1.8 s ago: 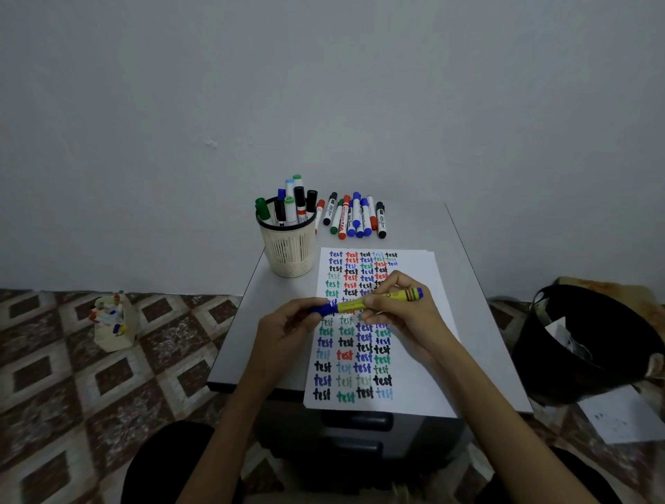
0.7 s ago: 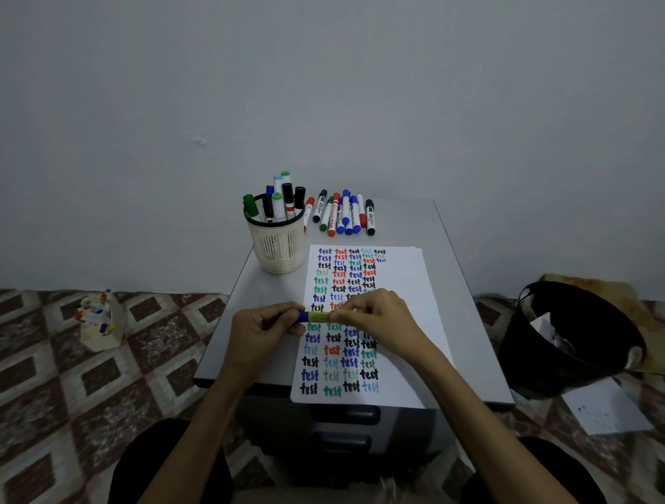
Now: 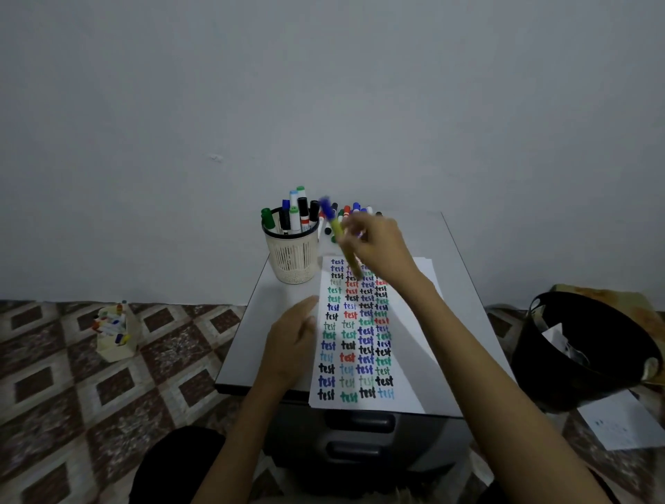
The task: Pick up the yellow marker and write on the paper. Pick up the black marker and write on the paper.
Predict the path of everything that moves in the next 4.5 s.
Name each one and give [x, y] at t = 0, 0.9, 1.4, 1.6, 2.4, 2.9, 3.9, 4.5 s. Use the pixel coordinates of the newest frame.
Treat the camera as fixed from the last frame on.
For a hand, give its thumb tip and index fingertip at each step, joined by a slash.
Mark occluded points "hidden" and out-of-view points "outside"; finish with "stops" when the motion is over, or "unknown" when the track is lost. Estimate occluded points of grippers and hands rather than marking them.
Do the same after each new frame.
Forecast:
yellow marker with blue cap: [340, 236] [288, 223] stops
black marker: hidden [380, 228] [393, 227] [402, 230] [343, 306] [413, 264] [413, 250] [410, 249]
black marker cap: hidden [382, 240] [377, 241] [375, 241] [345, 287] [321, 323] hidden hidden
left hand: [313, 312]/[318, 296] [324, 322]/[326, 304] [324, 321]/[327, 306] [330, 317]/[326, 297] [331, 324]/[335, 319] [332, 325]/[331, 298] [332, 331]/[339, 313] [332, 330]/[338, 316]
right hand: [339, 234]/[338, 230] [377, 239]/[383, 226] [394, 223]/[398, 222] [419, 215]/[414, 218] [324, 305]/[333, 311] [393, 254]/[397, 257] [389, 261]/[398, 257] [387, 261]/[396, 259]

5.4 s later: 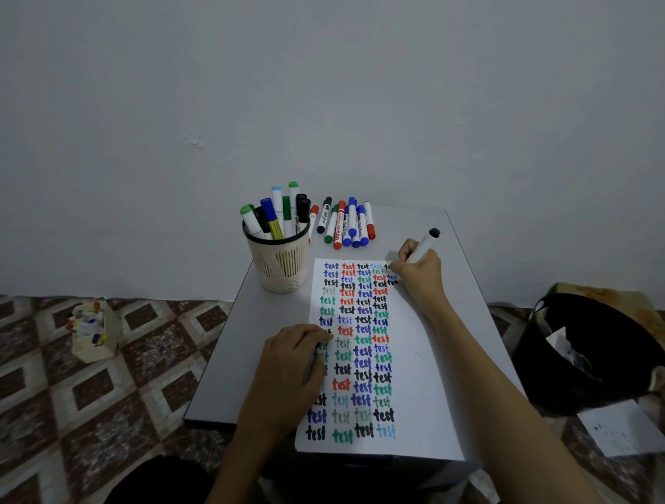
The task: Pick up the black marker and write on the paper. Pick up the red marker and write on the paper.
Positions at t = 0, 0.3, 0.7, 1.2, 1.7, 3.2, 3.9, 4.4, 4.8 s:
black marker: [418, 254] [424, 253] [417, 254] [431, 256] [394, 324] [337, 337] [320, 183] [290, 226] [290, 226]
black marker cap: hidden hidden hidden [309, 337] [316, 337] [305, 335] [336, 151] [290, 223] [290, 223]
left hand: [324, 353]/[331, 334] [324, 352]/[330, 333] [323, 352]/[330, 333] [315, 342]/[312, 335] [319, 342]/[325, 327] [312, 341]/[316, 325] [315, 335]/[307, 312] stops
right hand: [391, 266]/[402, 264] [397, 264]/[406, 262] [395, 265]/[403, 263] [401, 245]/[409, 247] [398, 323]/[401, 321] [324, 346]/[325, 326] [317, 178]/[332, 165] [347, 186]/[346, 183] [383, 250]/[389, 228]

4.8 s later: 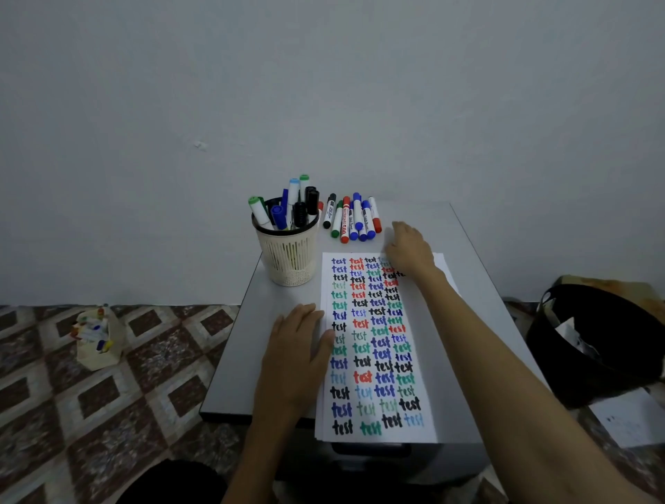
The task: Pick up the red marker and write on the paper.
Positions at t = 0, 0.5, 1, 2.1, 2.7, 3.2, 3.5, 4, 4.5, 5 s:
red marker: [375, 215] [381, 223] [397, 229] [400, 313] [420, 298] [428, 301] [426, 298] [464, 281] [435, 252] [433, 253]
red marker cap: [377, 225] [383, 234] hidden [363, 333] [390, 320] [396, 327] [388, 327] [353, 326] stops
left hand: [331, 325]/[320, 302] [333, 329]/[322, 301] [332, 327]/[322, 304] [375, 330]/[365, 303] [391, 305]/[397, 311] [402, 305]/[410, 323] [404, 310]/[405, 305] [360, 322]/[360, 306] [361, 322]/[363, 306] [361, 319]/[362, 297]
right hand: [390, 242]/[395, 221] [380, 232]/[389, 232] [397, 230]/[398, 228] [362, 302]/[375, 305] [377, 284]/[397, 297] [379, 289]/[402, 297] [380, 286]/[402, 294] [422, 259]/[430, 260] [400, 260]/[414, 255] [398, 261]/[411, 257]

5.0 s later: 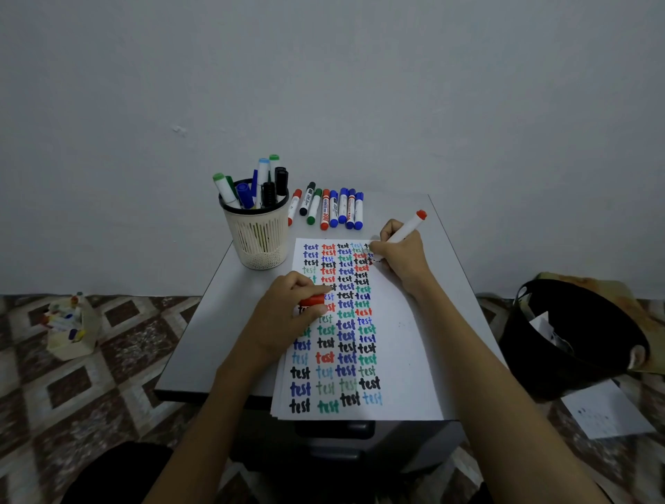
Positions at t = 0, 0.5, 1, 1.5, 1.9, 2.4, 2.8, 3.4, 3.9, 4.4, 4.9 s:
red marker: [400, 235] [397, 234] [399, 233] [403, 233] [408, 232] [402, 231] [404, 229] [360, 272] [336, 277] [333, 284] [332, 285]
red marker cap: [313, 299] [311, 299] [311, 300] [312, 299] [311, 300] [310, 302] [312, 293] [305, 285] [294, 281] stops
left hand: [327, 301]/[331, 280] [328, 304]/[329, 287] [328, 305]/[328, 288] [329, 306]/[328, 289] [328, 305]/[328, 288] [329, 308]/[329, 288] [316, 299]/[324, 279] [307, 296]/[310, 274] [298, 288]/[297, 271] [301, 288]/[300, 276] [309, 298]/[308, 283]
right hand: [370, 247]/[382, 242] [369, 247]/[380, 245] [371, 247]/[383, 244] [374, 246]/[386, 244] [379, 244]/[389, 241] [378, 246]/[388, 242] [386, 218]/[385, 223] [362, 254]/[378, 266] [329, 281]/[328, 272] [329, 286]/[330, 277] [323, 286]/[321, 284]

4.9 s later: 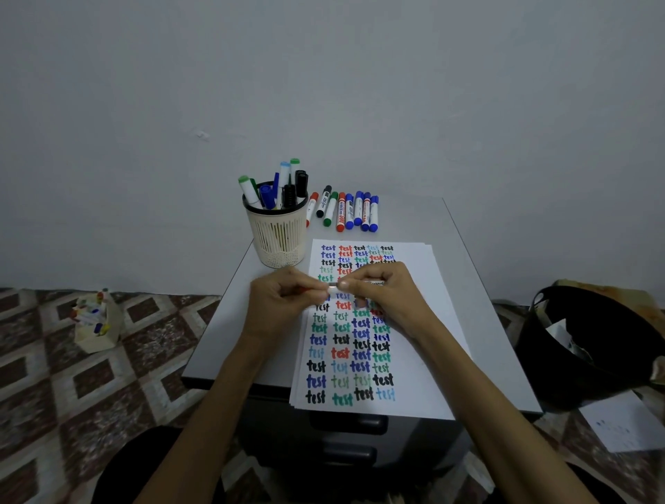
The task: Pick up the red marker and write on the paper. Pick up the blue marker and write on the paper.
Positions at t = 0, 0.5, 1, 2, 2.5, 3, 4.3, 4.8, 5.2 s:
red marker: [348, 284] [330, 281] [313, 150] [275, 196] stops
blue marker with white barrel: [374, 213] [374, 213] [373, 211] [371, 209] [396, 212] [356, 264] [435, 238] [414, 238] [411, 238]
red marker cap: [309, 282] [305, 280] [325, 112] [273, 183] stops
blue marker cap: [373, 228] [373, 228] hidden hidden [383, 223] [327, 285] hidden hidden hidden
left hand: [326, 295]/[326, 280] [322, 286]/[313, 261] [324, 287]/[318, 266] [324, 285]/[318, 263] [324, 285]/[318, 262] [335, 283]/[341, 275] [339, 299]/[345, 285] stops
right hand: [340, 284]/[338, 282] [332, 285]/[331, 271] [310, 151]/[322, 145] [368, 230]/[370, 218] [404, 203]/[409, 198] [340, 266]/[345, 262] [398, 232]/[412, 235] [386, 247]/[398, 247] [384, 248]/[395, 248]

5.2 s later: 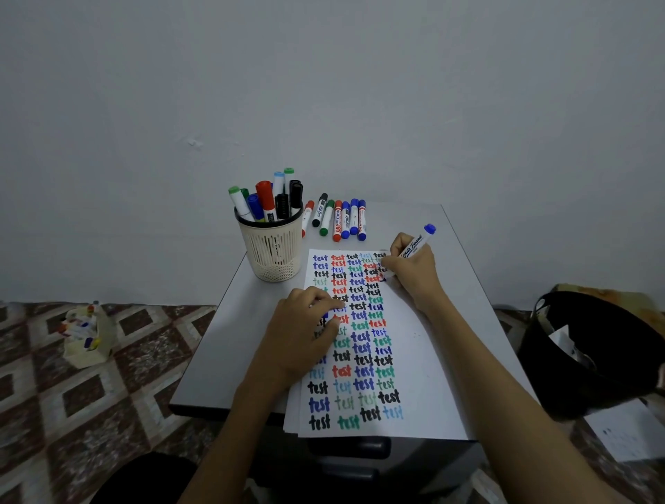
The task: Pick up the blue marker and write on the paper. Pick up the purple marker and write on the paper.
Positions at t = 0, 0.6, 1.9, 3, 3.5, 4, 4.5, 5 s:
blue marker with white barrel: [410, 249] [413, 248] [418, 248] [389, 283] [359, 302] [355, 304] [340, 223] [276, 195]
blue marker cap: hidden [321, 320] [323, 315] [324, 297] [321, 303] [318, 300] [315, 218] [274, 176]
left hand: [338, 314]/[344, 299] [338, 313]/[344, 299] [338, 314]/[342, 299] [322, 299]/[331, 289] [317, 300]/[328, 297] [313, 295]/[326, 290] [323, 305]/[311, 271] [319, 309]/[322, 293]
right hand: [382, 259]/[395, 259] [386, 258]/[397, 258] [393, 256]/[405, 257] [382, 284]/[392, 280] [357, 303]/[358, 298] [347, 301]/[345, 298] [338, 227]/[333, 216] [273, 197]/[290, 174]

